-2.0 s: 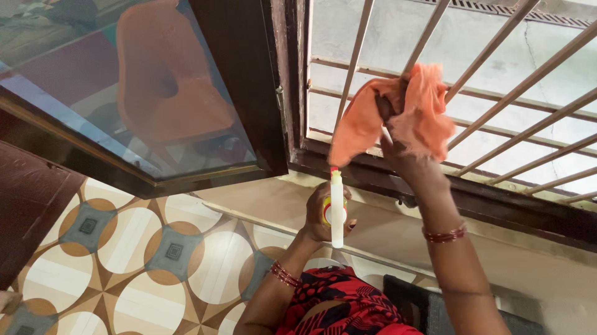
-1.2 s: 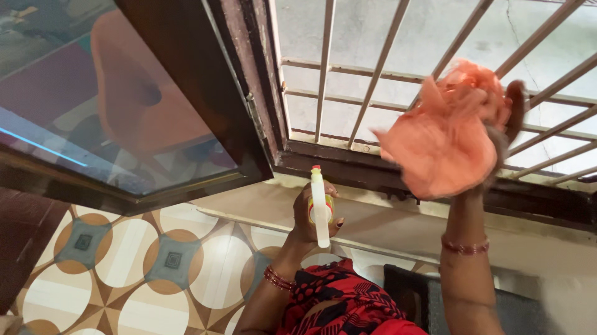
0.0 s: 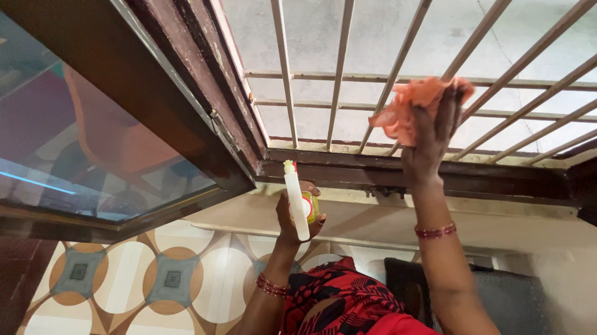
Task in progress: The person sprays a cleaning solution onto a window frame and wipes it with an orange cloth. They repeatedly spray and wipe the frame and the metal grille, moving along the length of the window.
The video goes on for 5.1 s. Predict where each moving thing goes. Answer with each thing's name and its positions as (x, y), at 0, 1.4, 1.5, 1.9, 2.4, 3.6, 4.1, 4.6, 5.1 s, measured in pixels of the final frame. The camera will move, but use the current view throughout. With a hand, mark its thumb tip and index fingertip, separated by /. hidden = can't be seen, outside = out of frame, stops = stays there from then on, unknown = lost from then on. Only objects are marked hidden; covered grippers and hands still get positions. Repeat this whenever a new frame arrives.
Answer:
orange cloth: (420, 107) (460, 162) (522, 142) (529, 99) (528, 142) outside (558, 151) (533, 152) (519, 161)
spray bottle of yellow cleaner: (302, 203) (305, 201) (312, 201) (390, 205) (420, 195) (421, 199) (419, 199) (420, 201) (418, 205)
left hand: (327, 213)/(290, 188) (326, 205)/(308, 185) (333, 206)/(316, 185) (413, 220)/(401, 189) (439, 211)/(431, 186) (442, 216)/(430, 190) (440, 216)/(428, 187) stops
right hand: (409, 114)/(411, 101) (456, 165)/(481, 144) (503, 149)/(526, 136) (468, 118)/(486, 96) (486, 162)/(513, 148) (558, 120)/(584, 91) (512, 176)/(525, 153) (494, 160)/(512, 147) (468, 172)/(489, 149)

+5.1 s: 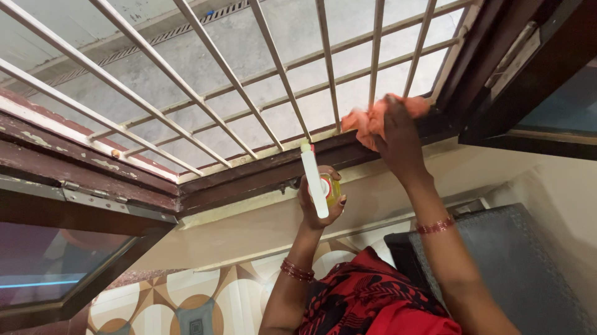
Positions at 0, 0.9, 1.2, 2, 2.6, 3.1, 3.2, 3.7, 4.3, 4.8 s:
orange cloth: (381, 117) (349, 121) (353, 136) (288, 166) (266, 166) (215, 180) (215, 180) (220, 173) (232, 179) (281, 171)
spray bottle of yellow cleaner: (323, 187) (326, 193) (311, 187) (228, 207) (241, 210) (244, 192) (262, 183) (305, 175) (386, 167) (391, 170)
left hand: (347, 193)/(325, 172) (350, 198)/(325, 174) (334, 190)/(310, 173) (250, 202)/(228, 193) (273, 216)/(241, 197) (265, 195)/(236, 166) (273, 189)/(239, 168) (239, 176)/(203, 167) (251, 184)/(241, 165) (310, 180)/(295, 169)
right hand: (373, 137)/(382, 109) (344, 134)/(345, 116) (354, 165)/(350, 142) (314, 179)/(299, 160) (289, 181)/(281, 160) (275, 200)/(271, 167) (281, 218)/(278, 173) (283, 202)/(293, 168) (359, 178)/(395, 145) (364, 176)/(405, 148)

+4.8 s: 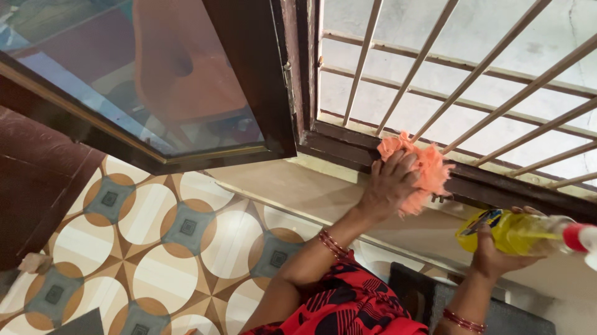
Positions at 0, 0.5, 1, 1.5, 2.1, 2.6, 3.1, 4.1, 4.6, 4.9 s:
orange cloth: (418, 167) (337, 145) (352, 80) (354, 118) (452, 61) (414, 160) (501, 98) (528, 118) (465, 159) (595, 149)
spray bottle of yellow cleaner: (527, 234) (524, 235) (528, 238) (524, 236) (536, 245) (541, 242) (543, 248) (579, 254) (571, 253) (587, 250)
left hand: (417, 189)/(415, 171) (345, 165)/(340, 147) (343, 100)/(355, 72) (349, 135)/(366, 113) (443, 92)/(466, 63) (385, 169)/(410, 150) (464, 114)/(508, 97) (483, 121)/(533, 110) (441, 171)/(458, 160) (555, 165)/(579, 120)
right hand: (489, 221)/(560, 225) (486, 227)/(553, 222) (487, 228)/(550, 226) (485, 226)/(549, 225) (493, 232)/(554, 228) (494, 227)/(550, 224) (499, 232)/(549, 225) (526, 242)/(594, 245) (522, 241)/(582, 235) (539, 244)/(596, 238)

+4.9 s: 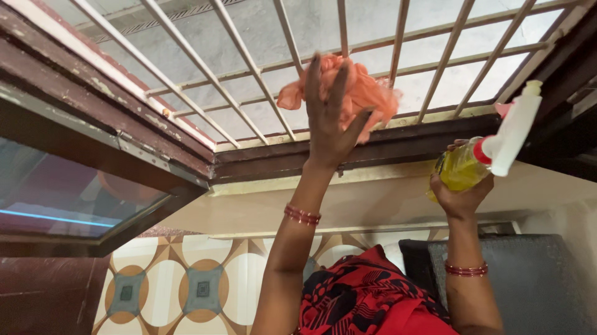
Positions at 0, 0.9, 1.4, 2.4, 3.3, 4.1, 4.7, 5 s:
orange cloth: (345, 93) (368, 137) (387, 70) (433, 72) (496, 39) (404, 98) (409, 117) (393, 106)
spray bottle of yellow cleaner: (471, 160) (481, 175) (480, 180) (478, 183) (476, 180) (479, 183) (476, 180) (481, 181)
left hand: (371, 108)/(346, 69) (375, 143)/(364, 117) (395, 87)/(416, 63) (451, 90)/(476, 70) (508, 72)/(554, 47) (421, 126)/(439, 99) (438, 125)/(438, 108) (401, 129)/(419, 107)
right hand: (435, 172)/(472, 145) (439, 176)/(487, 151) (439, 180)/(490, 157) (439, 182)/(485, 160) (439, 182)/(484, 161) (440, 181)/(484, 160) (437, 179)/(483, 158) (440, 179)/(488, 158)

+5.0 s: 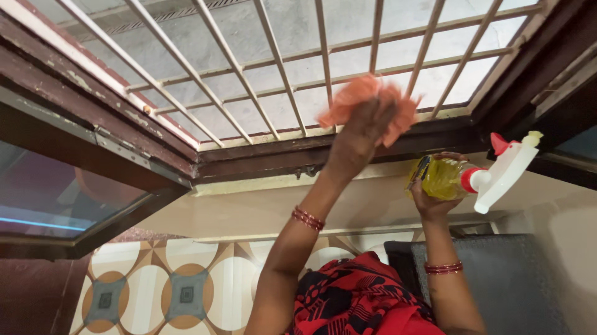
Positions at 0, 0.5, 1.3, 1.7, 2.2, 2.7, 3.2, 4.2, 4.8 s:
orange cloth: (369, 104) (354, 82) (305, 80) (316, 105) (273, 83) (297, 127) (232, 78) (210, 77) (239, 107)
spray bottle of yellow cleaner: (454, 179) (458, 178) (391, 175) (392, 184) (389, 187) (380, 185) (399, 180) (377, 182) (386, 178)
left hand: (378, 126)/(393, 104) (373, 86)/(381, 65) (322, 90)/(316, 61) (326, 129)/(327, 115) (291, 97)/(260, 73) (309, 148)/(302, 126) (249, 93)/(225, 73) (212, 86)/(201, 81) (244, 127)/(235, 114)
right hand: (417, 178)/(460, 156) (417, 179)/(463, 159) (357, 188)/(380, 157) (360, 192)/(385, 164) (360, 193)/(383, 167) (356, 194)/(379, 167) (362, 191)/(392, 161) (346, 195)/(369, 165) (354, 190)/(389, 162)

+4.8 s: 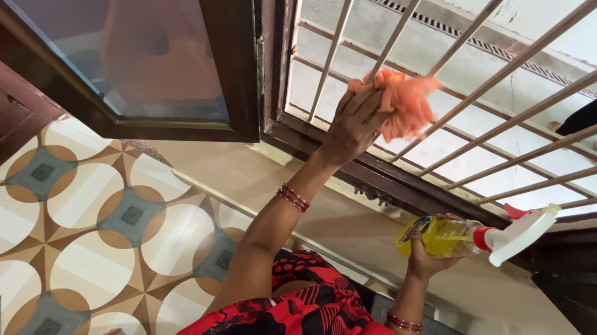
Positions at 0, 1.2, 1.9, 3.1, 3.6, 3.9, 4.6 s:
orange cloth: (397, 102) (345, 140) (337, 76) (323, 77) (362, 99) (374, 84) (373, 135)
spray bottle of yellow cleaner: (459, 237) (435, 216) (432, 221) (451, 229) (449, 230) stops
left hand: (382, 121)/(390, 107) (352, 149)/(352, 125) (332, 99)/(331, 90) (320, 98)/(334, 88) (359, 124)/(352, 93) (379, 99)/(386, 86) (365, 146)/(381, 131)
right hand: (417, 229)/(471, 226) (396, 216)/(437, 199) (393, 218)/(437, 202) (412, 221)/(462, 214) (410, 224)/(456, 214) (411, 223)/(462, 215) (410, 224)/(456, 215)

